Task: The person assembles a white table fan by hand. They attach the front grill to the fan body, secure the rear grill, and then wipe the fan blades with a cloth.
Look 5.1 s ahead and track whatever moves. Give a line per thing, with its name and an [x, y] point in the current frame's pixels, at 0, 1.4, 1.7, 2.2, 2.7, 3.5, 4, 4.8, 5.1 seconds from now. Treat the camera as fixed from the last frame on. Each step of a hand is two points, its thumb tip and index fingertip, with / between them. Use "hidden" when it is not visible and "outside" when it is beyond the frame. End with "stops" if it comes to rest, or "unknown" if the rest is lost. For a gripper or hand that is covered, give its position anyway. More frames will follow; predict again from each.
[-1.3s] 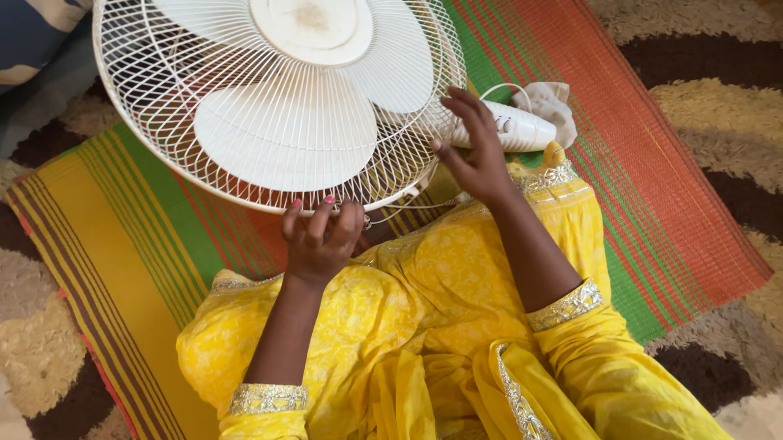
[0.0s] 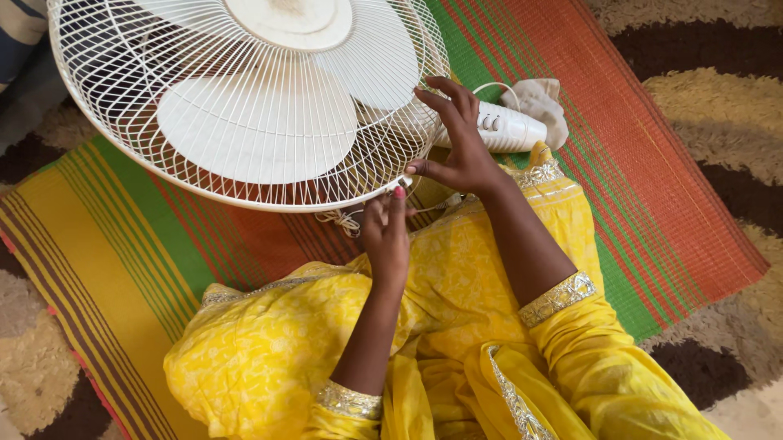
white table fan: [275, 83] [277, 93] [277, 90] [277, 86] [276, 88] [271, 99] [257, 132] [265, 136] [264, 133]
left hand: [398, 193]/[401, 196] [400, 195]/[403, 188] [400, 195]/[403, 188] [407, 191]/[410, 193] [407, 192]/[412, 184] [407, 194]/[412, 184] [395, 241]/[388, 229] [365, 223]/[366, 214] [353, 225]/[356, 216]
right hand: [403, 174]/[418, 94] [402, 173]/[418, 95] [401, 170]/[420, 96] [403, 170]/[420, 94] [403, 169]/[421, 96] [404, 182]/[419, 107] [394, 198]/[403, 138] [397, 197]/[399, 143] [393, 199]/[393, 143]

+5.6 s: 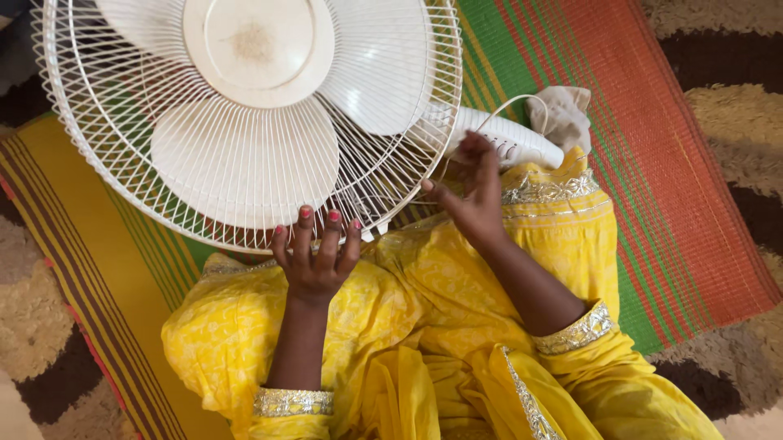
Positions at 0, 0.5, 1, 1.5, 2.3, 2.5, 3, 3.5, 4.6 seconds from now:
white table fan: [269, 104] [271, 75] [283, 65] [298, 57] [304, 71] stops
left hand: [354, 223]/[352, 223] [355, 238]/[346, 227] [448, 150]/[432, 84] [441, 143]/[411, 85] [440, 159]/[401, 121] [462, 134]/[450, 82] [454, 120]/[459, 82] [452, 117]/[455, 90] [446, 144]/[437, 95]
right hand: [421, 188]/[463, 130] [411, 181]/[434, 138] [421, 178]/[442, 138] [439, 168]/[447, 135] [438, 156]/[445, 147] [440, 154]/[448, 134] [455, 134]/[458, 81] [449, 127]/[457, 95] [460, 129]/[450, 88]

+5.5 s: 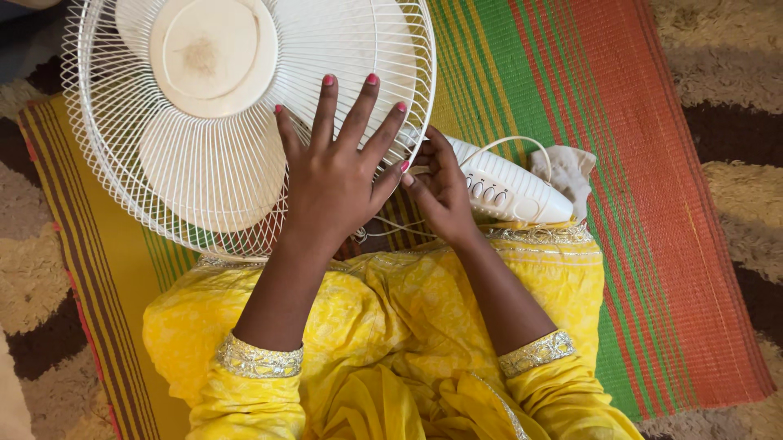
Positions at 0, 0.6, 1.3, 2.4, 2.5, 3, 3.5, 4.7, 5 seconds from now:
white table fan: [267, 112] [264, 114] [257, 130] [260, 133] [260, 134] [258, 134] [257, 119] [264, 109] [260, 112]
left hand: [407, 163]/[405, 109] [389, 198]/[384, 139] [343, 248]/[331, 215] [331, 239]/[338, 218] [331, 237]/[337, 218] [332, 235]/[337, 218] [327, 240]/[340, 218] [333, 248]/[341, 230] [335, 254]/[342, 237]
right hand: [405, 176]/[423, 125] [398, 189]/[428, 126] [387, 204]/[425, 125] [354, 241]/[373, 193] [350, 241]/[371, 192] [346, 239]/[378, 189] [346, 235]/[381, 191] [384, 219]/[392, 211] [380, 221]/[398, 210]

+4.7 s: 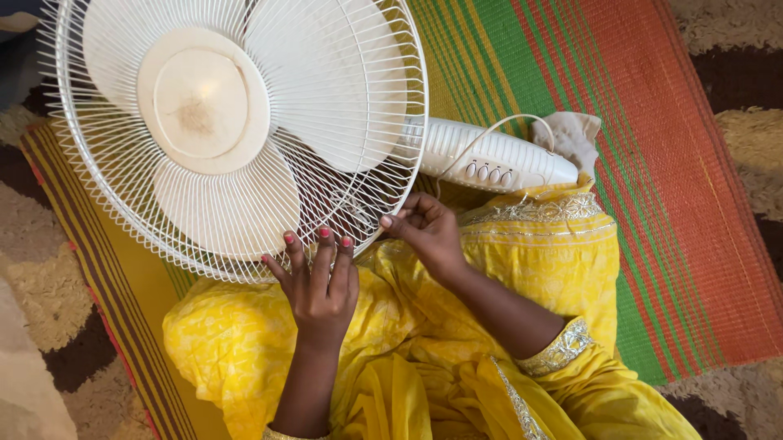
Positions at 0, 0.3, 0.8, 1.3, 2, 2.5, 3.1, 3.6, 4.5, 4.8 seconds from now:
white table fan: [257, 125] [254, 128] [253, 128] [257, 124] [264, 106] [271, 110] [272, 111] [270, 118] [291, 129] [298, 132]
left hand: [340, 255]/[346, 236] [343, 260]/[348, 243] [353, 258]/[357, 247] [361, 260]/[364, 244] [404, 232]/[407, 208] [468, 102]/[445, 98] [451, 46]/[439, 48] outside outside/[61, 10] [18, 11]/[54, 32]
right hand: [388, 221]/[395, 211] [385, 222]/[401, 210] [371, 230]/[395, 185] [392, 200]/[415, 179] [400, 166]/[443, 128] [411, 165]/[445, 127] [411, 164]/[440, 124] [408, 154]/[437, 120] [434, 147]/[447, 115] [436, 146]/[450, 116]

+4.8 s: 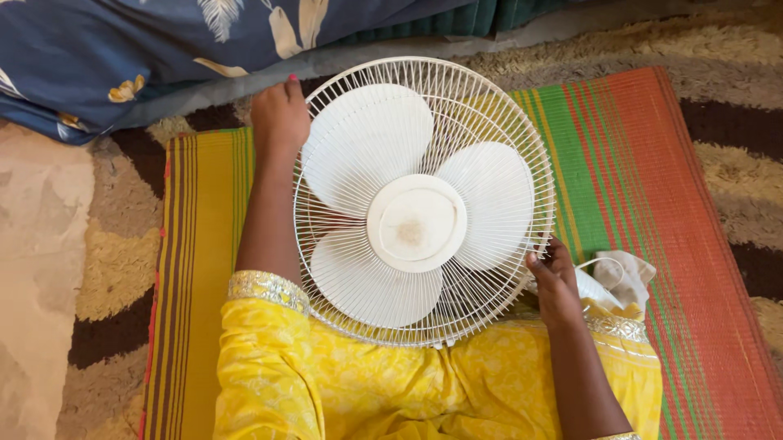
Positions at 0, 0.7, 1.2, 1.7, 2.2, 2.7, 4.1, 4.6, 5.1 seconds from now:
white table fan: [426, 208] [415, 199] [403, 202] [389, 200] [394, 184] [388, 181] [408, 199] [424, 199] [430, 193]
left hand: [292, 77]/[296, 93] [253, 188]/[262, 179] [242, 191]/[269, 181] [222, 194]/[262, 177] [283, 208]/[271, 182] [320, 222]/[292, 178] [384, 263]/[302, 225] [442, 308]/[447, 282] [455, 303]/[449, 282]
right hand: [532, 255]/[544, 235] [527, 252]/[558, 235] [288, 268]/[287, 229] [269, 265]/[275, 226] [289, 193]/[298, 150] [313, 204]/[324, 138] [376, 255]/[374, 187] [463, 318]/[472, 271] [473, 303]/[498, 268]

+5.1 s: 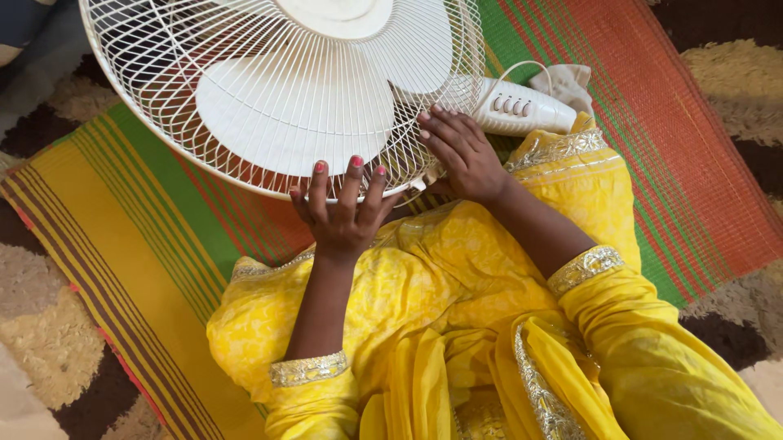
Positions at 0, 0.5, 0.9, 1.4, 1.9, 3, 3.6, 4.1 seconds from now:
white table fan: [312, 79] [309, 74] [308, 67] [302, 54] [300, 54] [302, 70] [309, 76] [308, 95]
left hand: [400, 187]/[381, 167] [394, 171]/[396, 151] [395, 166]/[395, 152] [390, 185]/[388, 161] [416, 178]/[423, 121] [415, 168]/[422, 139] [451, 193]/[432, 167] [465, 85]/[455, 25]
right hand: [419, 179]/[425, 128] [422, 169]/[428, 111] [428, 164]/[428, 111] [432, 162]/[423, 114] [429, 165]/[427, 114] [455, 125]/[461, 109] [488, 66]/[478, 65] [464, 85]/[474, 67]

